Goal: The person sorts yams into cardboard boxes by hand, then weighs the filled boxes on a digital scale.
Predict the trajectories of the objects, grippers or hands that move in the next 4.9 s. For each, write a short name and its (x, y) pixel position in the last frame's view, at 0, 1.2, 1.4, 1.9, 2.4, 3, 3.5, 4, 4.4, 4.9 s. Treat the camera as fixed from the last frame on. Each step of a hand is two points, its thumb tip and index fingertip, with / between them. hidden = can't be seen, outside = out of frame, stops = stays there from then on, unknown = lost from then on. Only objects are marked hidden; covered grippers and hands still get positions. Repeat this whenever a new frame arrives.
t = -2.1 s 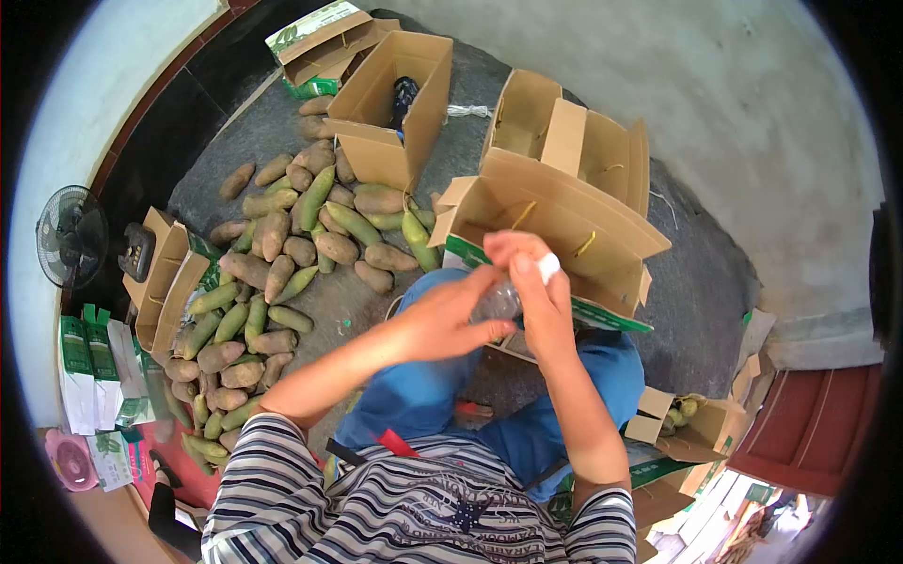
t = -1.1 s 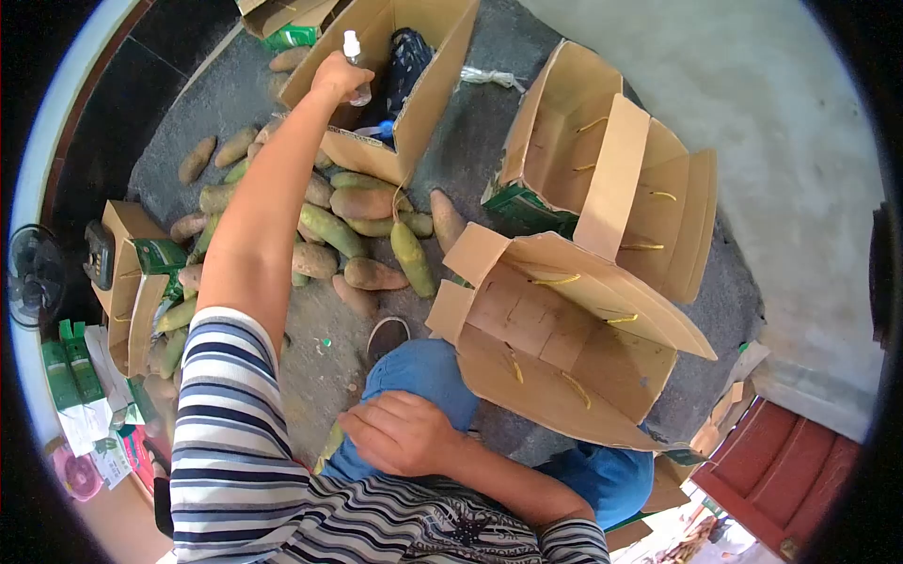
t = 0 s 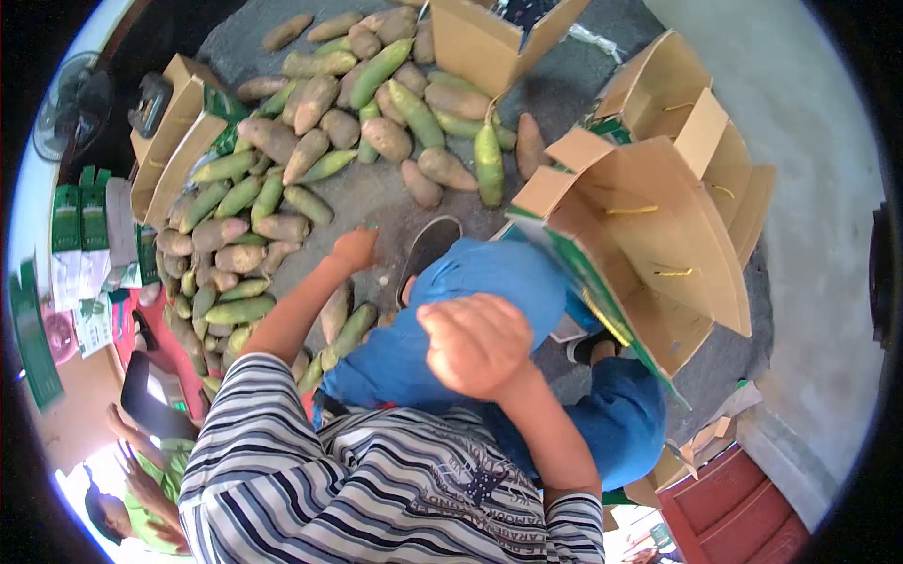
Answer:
large brown yam: hidden (347, 168) (501, 115) hidden hidden hidden (575, 247) stops
long green yam: (350, 334) (350, 334) (350, 334) (350, 334) (350, 334) (358, 318) (402, 177) hidden hidden hidden
open cardboard box with yellow handles: (628, 254) (634, 254) (635, 255) (656, 257) (624, 253) (633, 249) (635, 258) (647, 254) (641, 235) (628, 248)
left hand: (375, 257)/(371, 236) (377, 191)/(330, 160) (571, 218)/(531, 89) (625, 289)/(657, 247) (370, 276)/(361, 261) (362, 331)/(349, 304) (402, 194)/(364, 154) (646, 295)/(669, 237) (661, 330)/(674, 300) (368, 220)/(361, 199)
right hand: (439, 330)/(427, 311) (614, 366)/(616, 338) (614, 368)/(620, 342) (623, 364)/(628, 338) (627, 364)/(628, 337) (625, 366)/(628, 337) (623, 368)/(630, 345) (623, 370)/(630, 346) (625, 363)/(630, 339) (622, 362)/(631, 337)

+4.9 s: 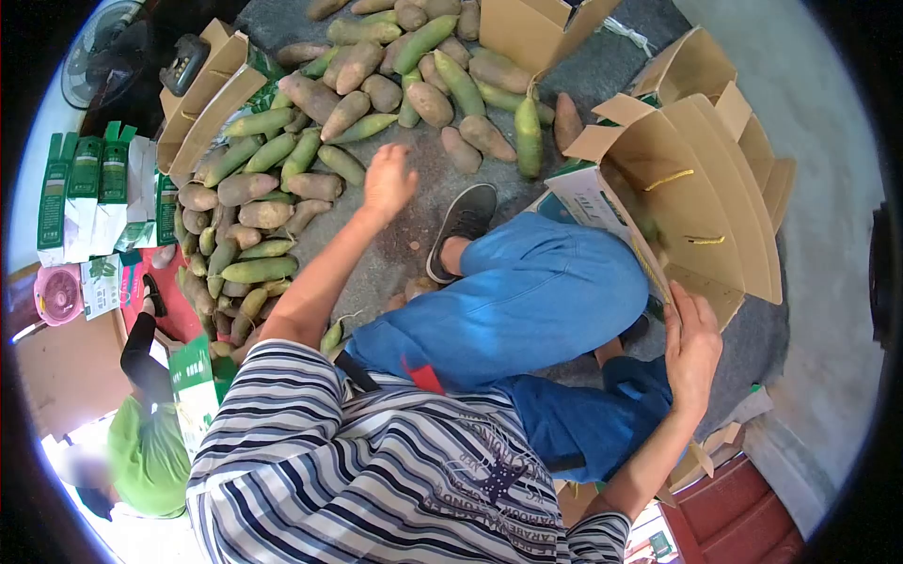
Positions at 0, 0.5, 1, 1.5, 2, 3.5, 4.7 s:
plump brown yam: (429, 103) (429, 103) (432, 121) (447, 124) (662, 203) (638, 212) (638, 212)
tapered green yam: hidden hidden (395, 253) (395, 253) (395, 253) (733, 156) hidden
open cardboard box with yellow handles: (666, 211) (671, 199) (672, 198) (691, 215) (692, 227) (705, 249) (662, 213)
left hand: (412, 171)/(406, 149) (416, 110)/(400, 78) (430, 135)/(405, 115) (439, 126)/(435, 131) (665, 197)/(665, 147) (727, 226)/(741, 180) (403, 302)/(381, 293)
right hand: (671, 309)/(678, 283) (666, 307)/(675, 275) (668, 310)/(678, 274) (659, 324)/(681, 280) (670, 319)/(677, 286) (671, 317)/(677, 287) (672, 306)/(674, 278)

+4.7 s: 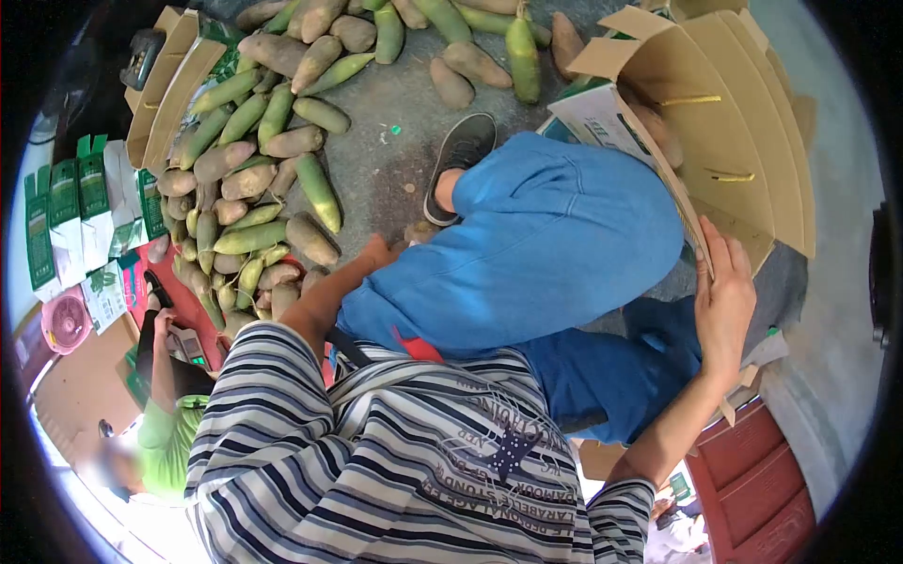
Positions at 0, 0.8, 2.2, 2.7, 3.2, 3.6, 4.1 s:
small brown yam: (402, 247) (379, 89) (695, 233) stops
thick green yam: hidden hidden (384, 238) (393, 29) (691, 199) stops
green and white cardboard box: hidden hidden (701, 468) (701, 468) (701, 468) (689, 454) (697, 440)
open cardboard box with yellow handles: (691, 141) (716, 158) (701, 148) (721, 169) (790, 270) (767, 254) (757, 242)
left hand: (405, 250)/(380, 243) (394, 97)/(369, 71) (394, 217)/(368, 202) (427, 41)/outside (725, 252)/(741, 201) (705, 260)/(720, 227) (721, 253)/(731, 226)
right hand: (707, 251)/(708, 218) (711, 264)/(711, 227) (704, 262)/(709, 223) (700, 263)/(707, 229) (733, 357)/(762, 332) (666, 523)/(652, 524) (667, 504)/(657, 498)

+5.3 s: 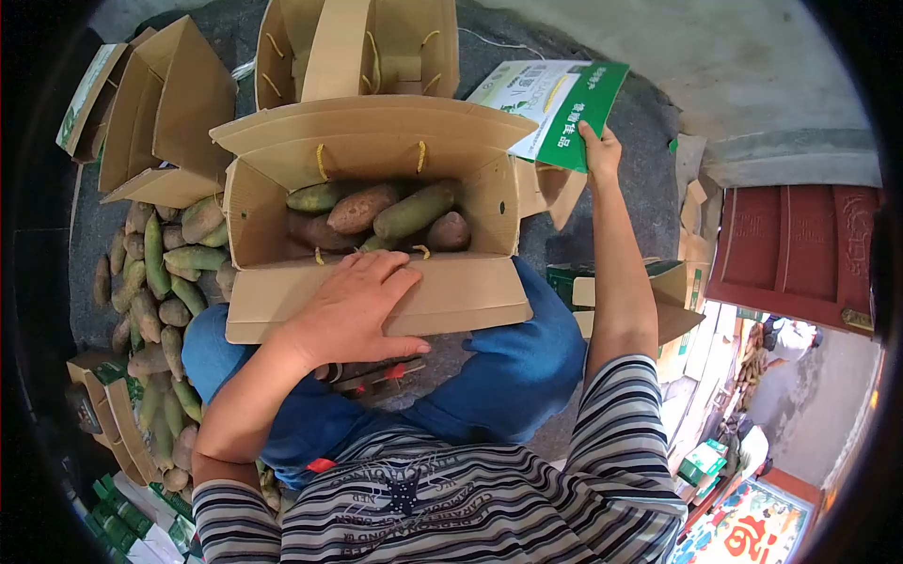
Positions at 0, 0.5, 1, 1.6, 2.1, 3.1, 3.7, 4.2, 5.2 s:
green and white cardboard box: (547, 120) (548, 99) (532, 103) stops
green and white cardboard box: (618, 485) (618, 485) (618, 485) (618, 485) (574, 455) (750, 357) (704, 176) (627, 150) (608, 137)
open cardboard box with yellow handles: (371, 204) (378, 201) (391, 206) (394, 224) (397, 245) (386, 241) (385, 207) (398, 199) (415, 219)
right hand: (580, 121)/(580, 118) (576, 107)/(579, 103) (525, 94)/(523, 86) (583, 321)/(581, 307) (603, 430)/(618, 426) (823, 420)/(818, 414) (755, 160)/(754, 173) (636, 110)/(643, 114) (635, 324)/(638, 320)

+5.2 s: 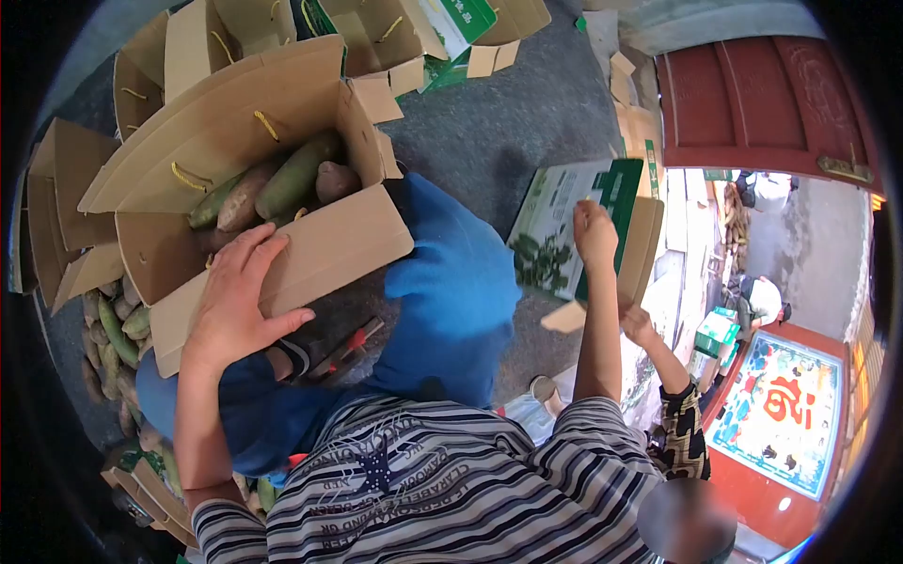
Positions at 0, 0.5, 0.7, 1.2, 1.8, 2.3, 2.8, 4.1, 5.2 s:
slender green yam: hidden hidden hidden hidden hidden hidden hidden (223, 412) (168, 297)
green and white cardboard box: (581, 237) (533, 389) stops
open cardboard box with yellow handles: (251, 190) (250, 189) (247, 187) (260, 184) (261, 183) (215, 159) (206, 165) (232, 181) (234, 180)
left hand: (297, 318)/(280, 240) (300, 319)/(278, 242) (287, 324)/(262, 250) (131, 254)/(157, 218) (140, 264)/(158, 235) (138, 337)/(112, 305) (170, 299)/(143, 271) (233, 417)/(214, 409) (181, 311)/(162, 298)
right hand: (578, 209)/(581, 204) (541, 192)/(538, 180) (381, 226)/(373, 201) (284, 238)/(297, 213) (267, 251)/(284, 225) (245, 279)/(262, 253) (245, 310)/(254, 279) (253, 334)/(267, 265) (260, 299)/(278, 222)

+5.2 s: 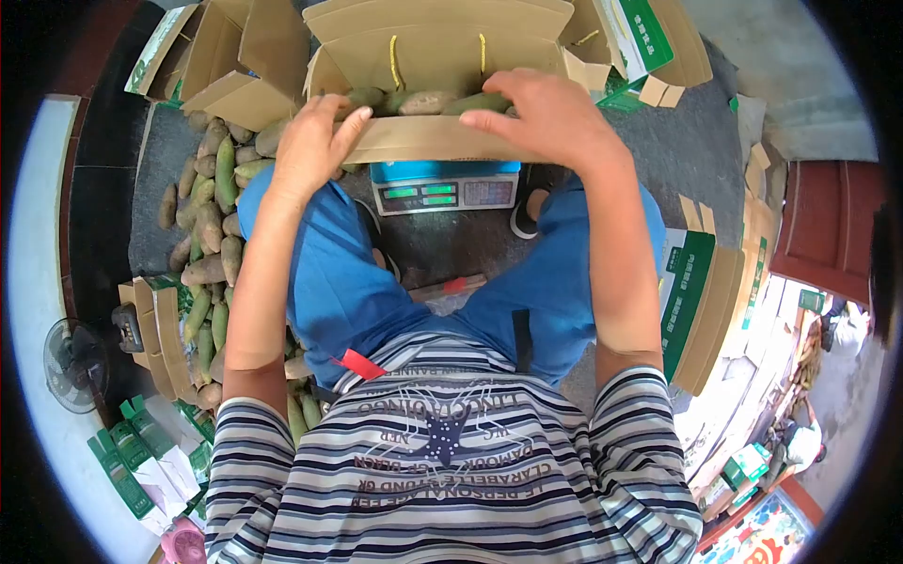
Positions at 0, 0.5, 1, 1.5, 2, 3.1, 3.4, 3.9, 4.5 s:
slender green yam: (360, 100) (359, 105) (364, 99) (365, 92) (361, 91) (364, 101) (412, 79) stops
green and white cardboard box: (694, 307) (665, 305) (666, 306) (712, 197) (687, 118) stops
left hand: (367, 113)/(346, 105) (347, 99)/(335, 98) (349, 99)/(341, 98) (355, 93)/(346, 90) (348, 89)/(339, 85) (338, 107)/(339, 98) (403, 49)/(386, 34) (336, 72)/(317, 58) (247, 73)/(195, 61)
right hand: (468, 118)/(499, 88) (707, 270)/(743, 270) (676, 347)/(682, 349) (750, 226)/(755, 241) (703, 139)/(707, 137) (584, 130)/(578, 119) (586, 131)/(580, 120) (598, 121)/(589, 117) (640, 164)/(604, 163)

